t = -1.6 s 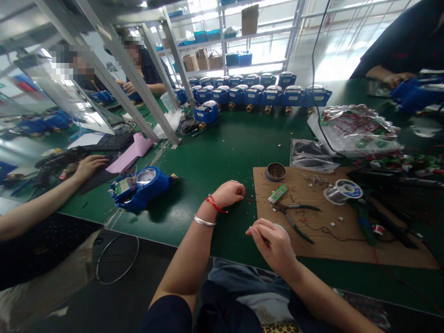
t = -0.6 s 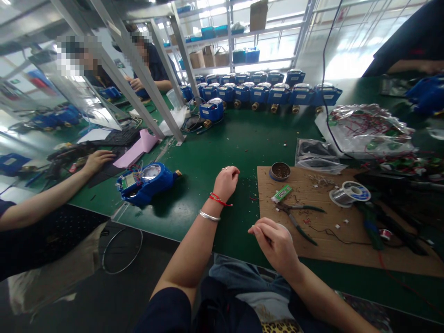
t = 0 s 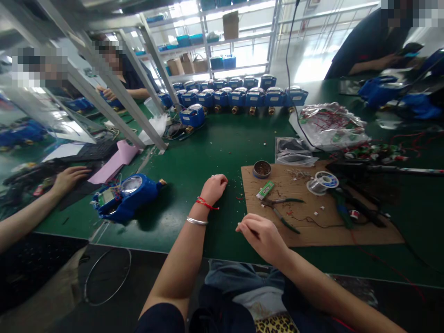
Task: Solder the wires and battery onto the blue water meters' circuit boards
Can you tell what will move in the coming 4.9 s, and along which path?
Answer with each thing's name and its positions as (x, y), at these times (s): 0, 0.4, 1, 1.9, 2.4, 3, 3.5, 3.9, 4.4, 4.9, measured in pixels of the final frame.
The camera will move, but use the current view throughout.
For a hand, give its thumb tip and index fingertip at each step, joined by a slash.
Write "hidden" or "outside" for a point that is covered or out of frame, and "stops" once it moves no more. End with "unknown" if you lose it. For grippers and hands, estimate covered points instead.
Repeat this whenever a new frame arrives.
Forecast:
bundle of thin wires with white connectors: (300, 175) (300, 175) (300, 175) (275, 184) (260, 190) (249, 187) stops
left hand: (225, 182)/(227, 184) (224, 181)/(229, 179) (224, 180)/(227, 181) (227, 177)/(228, 178) (248, 176)/(252, 182) (253, 190)/(253, 186) (253, 190)/(251, 188) (252, 188)/(250, 188) (254, 191)/(252, 191) (253, 190)/(253, 188)
right hand: (241, 225)/(239, 236) (247, 203)/(245, 212) (264, 193)/(257, 198) (289, 177)/(291, 171) (265, 184)/(261, 181) (254, 190)/(247, 183) (255, 187)/(252, 187) (253, 188)/(250, 186) (256, 187)/(250, 184) (281, 183)/(278, 182)

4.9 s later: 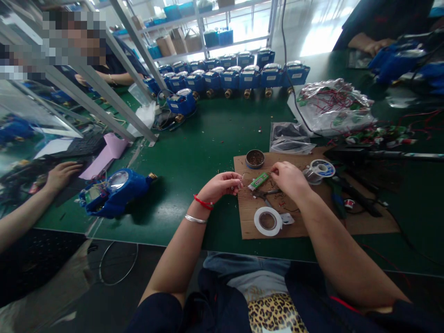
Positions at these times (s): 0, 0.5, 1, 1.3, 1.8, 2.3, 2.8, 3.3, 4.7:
right hand: (274, 173)/(272, 172) (248, 178)/(245, 176) (245, 181)/(242, 178) (244, 181)/(243, 179) (242, 182)/(238, 179) (242, 184)/(240, 183) (243, 183)/(241, 184) stops

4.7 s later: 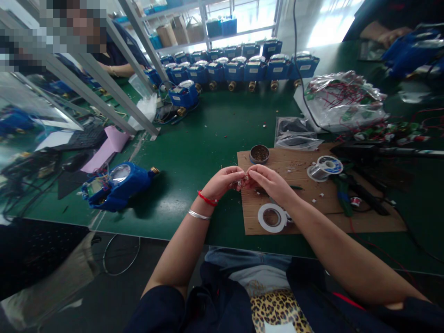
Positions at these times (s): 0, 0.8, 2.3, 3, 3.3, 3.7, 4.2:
left hand: (246, 174)/(243, 179) (248, 182)/(251, 170) (245, 174)/(246, 174) (246, 173)/(247, 176) (247, 179)/(253, 172) (244, 176)/(245, 157) (246, 175)/(243, 171)
right hand: (248, 175)/(247, 178) (252, 173)/(248, 172) (249, 172)/(252, 185) (250, 172)/(253, 181) (256, 168)/(257, 178) (254, 168)/(249, 167) (248, 175)/(248, 174)

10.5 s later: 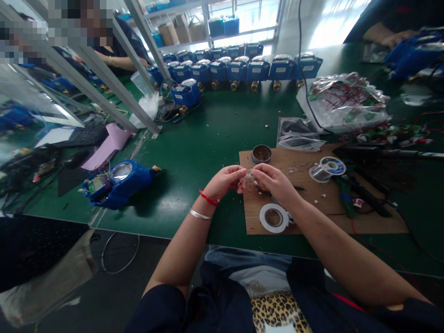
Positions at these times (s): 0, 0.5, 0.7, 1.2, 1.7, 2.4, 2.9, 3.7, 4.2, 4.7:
left hand: (247, 171)/(245, 178) (247, 170)/(244, 177) (248, 174)/(249, 173) (251, 179)/(253, 172) (246, 171)/(247, 171) (250, 177)/(250, 173) (247, 174)/(250, 174) (250, 178)/(251, 177) stops
right hand: (253, 172)/(253, 177) (251, 175)/(251, 177) (255, 168)/(254, 173) (254, 174)/(251, 170) (256, 171)/(252, 168) (253, 174)/(252, 174) (254, 172)/(253, 174) (256, 169)/(261, 181) (255, 171)/(255, 176) (253, 173)/(253, 175)

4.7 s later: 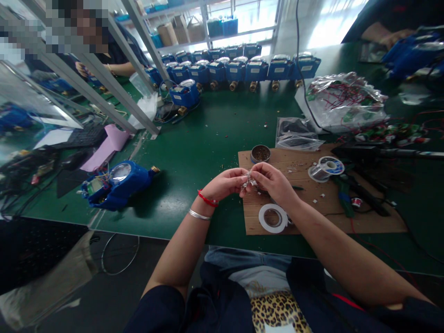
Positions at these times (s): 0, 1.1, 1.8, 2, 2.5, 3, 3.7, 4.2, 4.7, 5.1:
bundle of thin wires with white connectors: (250, 180) (249, 177) (248, 175) (248, 175) (250, 172) (250, 172) (252, 172) (252, 173) (247, 170) (247, 169)
left hand: (248, 178)/(250, 180) (248, 180)/(246, 178) (248, 179)/(247, 178) (247, 175)/(248, 174) (245, 175)/(249, 164) (248, 179)/(251, 167) (246, 173)/(247, 168) (248, 180)/(245, 174) (247, 176)/(244, 170) (246, 176)/(244, 170)
right hand: (252, 174)/(252, 175) (251, 174)/(250, 173) (253, 175)/(253, 173) (253, 175)/(253, 175) (259, 170)/(253, 165) (255, 170)/(256, 169) (258, 167)/(258, 170) (257, 165)/(255, 171) (253, 171)/(252, 174) (249, 175)/(249, 178)

